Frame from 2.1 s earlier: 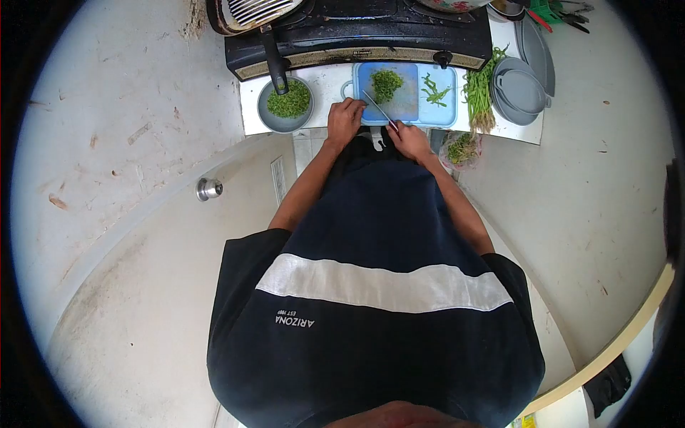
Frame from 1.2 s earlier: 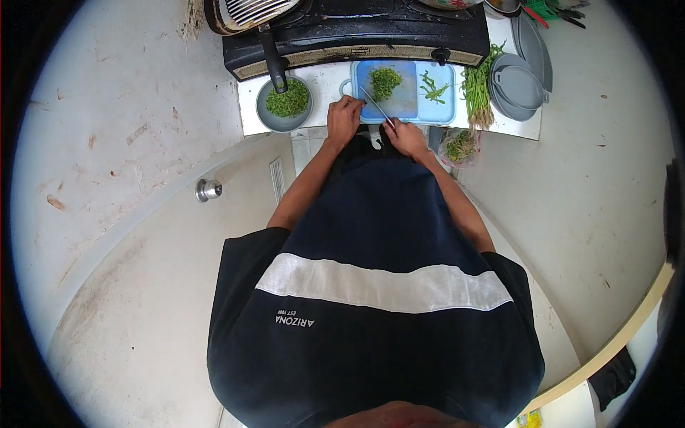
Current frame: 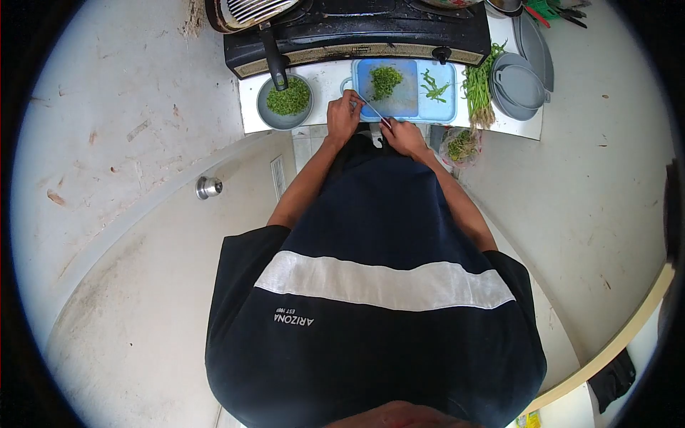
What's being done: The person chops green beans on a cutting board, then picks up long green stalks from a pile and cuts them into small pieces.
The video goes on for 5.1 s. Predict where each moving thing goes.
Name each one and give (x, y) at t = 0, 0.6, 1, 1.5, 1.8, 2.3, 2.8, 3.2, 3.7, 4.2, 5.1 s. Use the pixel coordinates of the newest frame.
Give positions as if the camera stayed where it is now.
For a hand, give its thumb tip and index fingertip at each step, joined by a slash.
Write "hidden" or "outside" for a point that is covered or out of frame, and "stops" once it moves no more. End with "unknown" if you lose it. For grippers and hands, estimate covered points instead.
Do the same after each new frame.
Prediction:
small kitchen knife with red handle: (378, 113) (378, 114) (375, 111) (379, 111) (378, 113) (378, 118) (378, 111) (379, 114) (379, 110) (380, 116) (391, 102)
left hand: (362, 104)/(357, 97) (362, 105)/(359, 101) (358, 103)/(357, 100) (364, 106)/(362, 103) (361, 107)/(362, 104) (361, 113)/(363, 108) (363, 114)/(366, 107) (360, 117)/(366, 106) (358, 120)/(367, 106) (357, 121)/(366, 106) (370, 112)/(378, 96)
right hand: (381, 126)/(391, 128) (382, 125)/(391, 128) (380, 126)/(389, 129) (383, 126)/(391, 128) (383, 128)/(391, 130) (380, 128)/(390, 129) (382, 124)/(391, 127) (383, 128)/(392, 131) (386, 126)/(396, 128) (382, 129)/(392, 131) (395, 116)/(406, 118)

